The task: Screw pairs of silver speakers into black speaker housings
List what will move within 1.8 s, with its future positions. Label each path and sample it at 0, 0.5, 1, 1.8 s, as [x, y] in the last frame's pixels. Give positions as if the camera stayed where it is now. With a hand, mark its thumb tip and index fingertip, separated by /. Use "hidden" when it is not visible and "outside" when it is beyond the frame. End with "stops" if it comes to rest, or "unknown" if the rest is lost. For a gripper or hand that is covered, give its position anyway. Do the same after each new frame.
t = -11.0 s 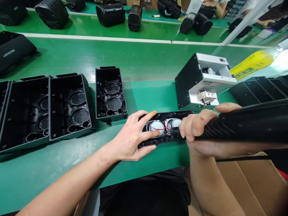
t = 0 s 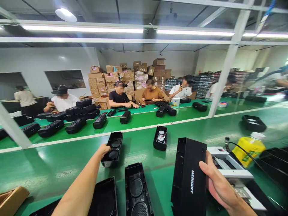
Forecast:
empty black speaker housing: [113, 149] [201, 195] hidden hidden
empty black speaker housing: [190, 177] outside hidden hidden
left hand: [118, 138]/[116, 139] [192, 196]/[173, 161] unknown
right hand: [200, 158]/[196, 145] outside unknown

